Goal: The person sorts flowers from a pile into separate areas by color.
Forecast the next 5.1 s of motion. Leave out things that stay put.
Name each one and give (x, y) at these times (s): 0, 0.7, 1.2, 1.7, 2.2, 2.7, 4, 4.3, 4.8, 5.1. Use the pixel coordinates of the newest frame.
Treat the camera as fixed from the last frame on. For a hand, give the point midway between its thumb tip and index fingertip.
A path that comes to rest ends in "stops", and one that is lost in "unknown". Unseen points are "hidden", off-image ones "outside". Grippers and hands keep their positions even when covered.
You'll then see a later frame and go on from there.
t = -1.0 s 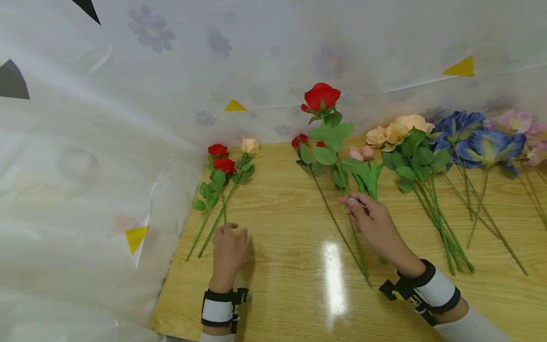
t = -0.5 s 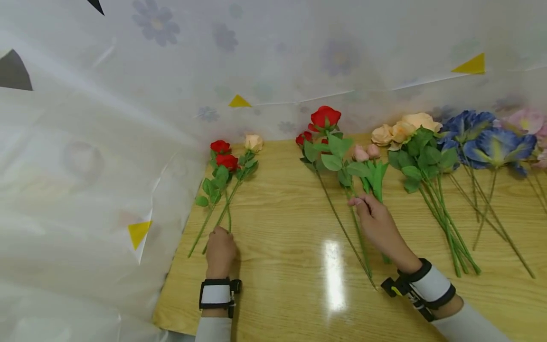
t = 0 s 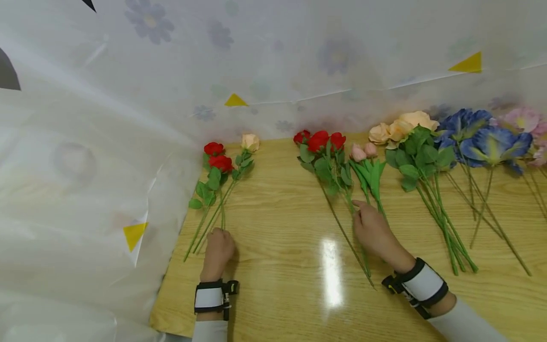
peach rose: (233, 183) (231, 185) (229, 167) (276, 127) (356, 116) (356, 105) (464, 96) (456, 114) (445, 165) (448, 165)
red rose: (221, 194) (221, 194) (221, 194) (221, 194) (221, 194) (221, 194) (219, 197) (216, 195) (212, 188) (209, 178)
right hand: (356, 207) (346, 212) (341, 210) (327, 209) (332, 211) (363, 201) (456, 185) (461, 192) (466, 207) (462, 213)

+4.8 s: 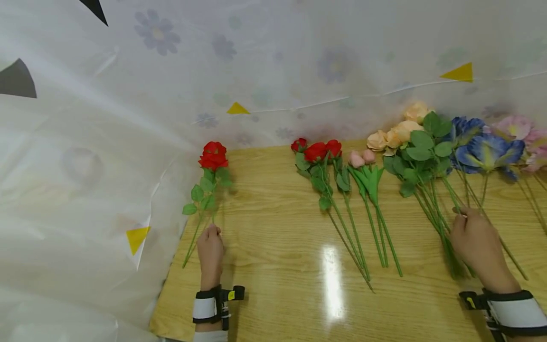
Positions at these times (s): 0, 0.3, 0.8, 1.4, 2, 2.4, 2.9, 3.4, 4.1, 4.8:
red rose: (214, 193) (212, 183) (215, 185) (256, 149) (344, 129) (351, 120) (350, 123) (359, 121) (358, 128) (342, 172)
red rose: (203, 206) (203, 206) (203, 206) (203, 206) (203, 206) (203, 206) (203, 206) (201, 217) (192, 203) (208, 175)
left hand: (219, 228) (217, 224) (216, 221) (269, 216) (339, 227) (265, 211) (201, 242) (200, 253) (201, 236) (225, 220)
right hand: (462, 211) (458, 217) (458, 212) (383, 201) (330, 205) (351, 190) (355, 189) (362, 186) (363, 186) (350, 202)

